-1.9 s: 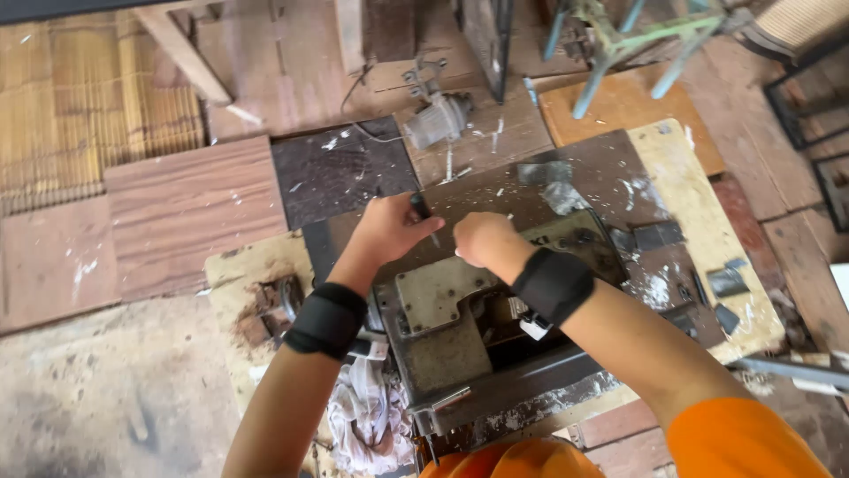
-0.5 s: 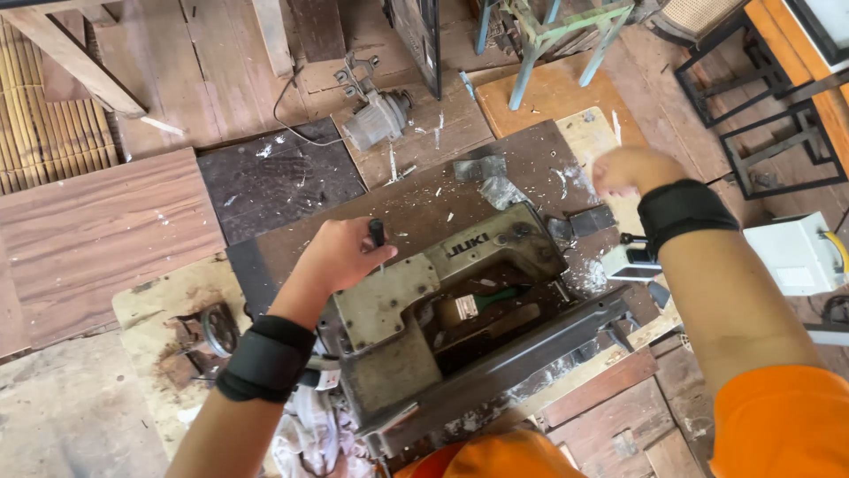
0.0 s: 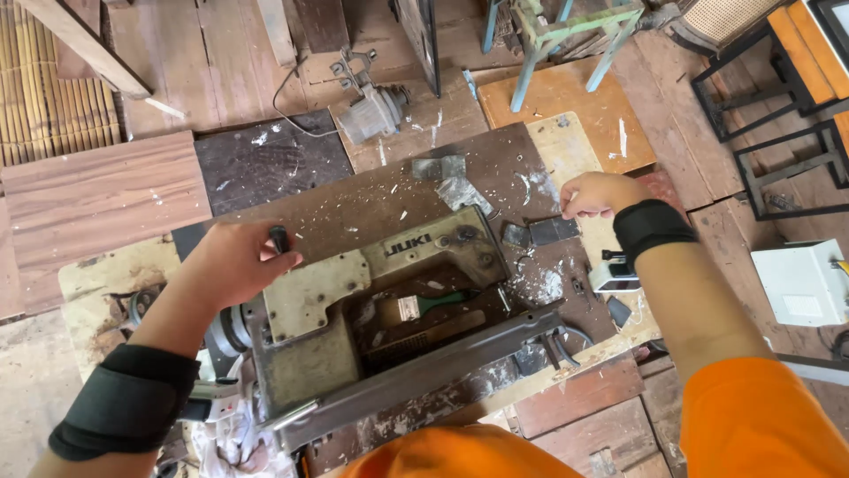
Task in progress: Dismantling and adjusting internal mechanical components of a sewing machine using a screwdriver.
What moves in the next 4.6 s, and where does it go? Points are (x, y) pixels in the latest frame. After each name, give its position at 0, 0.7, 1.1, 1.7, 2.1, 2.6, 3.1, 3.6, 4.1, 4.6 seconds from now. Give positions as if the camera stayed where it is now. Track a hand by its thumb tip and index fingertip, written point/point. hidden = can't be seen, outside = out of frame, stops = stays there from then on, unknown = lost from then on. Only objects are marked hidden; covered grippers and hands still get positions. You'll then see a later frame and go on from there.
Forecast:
black-handled screwdriver: (280, 240) (300, 228) (317, 231) (336, 244) (344, 257) stops
left hand: (299, 260)/(288, 249) (317, 241)/(307, 230) (331, 245)/(322, 233) (347, 259)/(331, 245) (354, 277)/(361, 254) (362, 280)/(363, 264) (365, 277)/(361, 263) (362, 281)/(358, 270) (359, 281)/(352, 273) (354, 277)/(354, 265)
right hand: (567, 222)/(566, 217) (526, 236)/(521, 226) (542, 175)/(541, 171) (343, 222)/(371, 214) (335, 273)/(359, 253) (341, 270)/(365, 257) (341, 272)/(363, 258) (340, 275)/(363, 261) (339, 279)/(360, 265) (336, 272)/(357, 256)

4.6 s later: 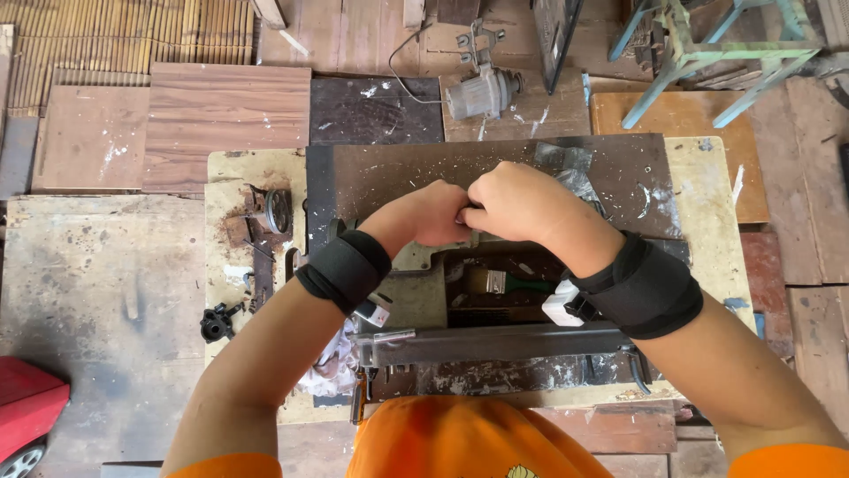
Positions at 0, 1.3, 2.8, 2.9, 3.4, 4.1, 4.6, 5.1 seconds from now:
right hand: (468, 217)/(487, 211) (470, 218)/(489, 213) (477, 225)/(470, 208) (464, 221)/(480, 197) (461, 211)/(478, 201) (463, 213)/(485, 201) (461, 222)/(467, 204) (465, 211)/(466, 203)

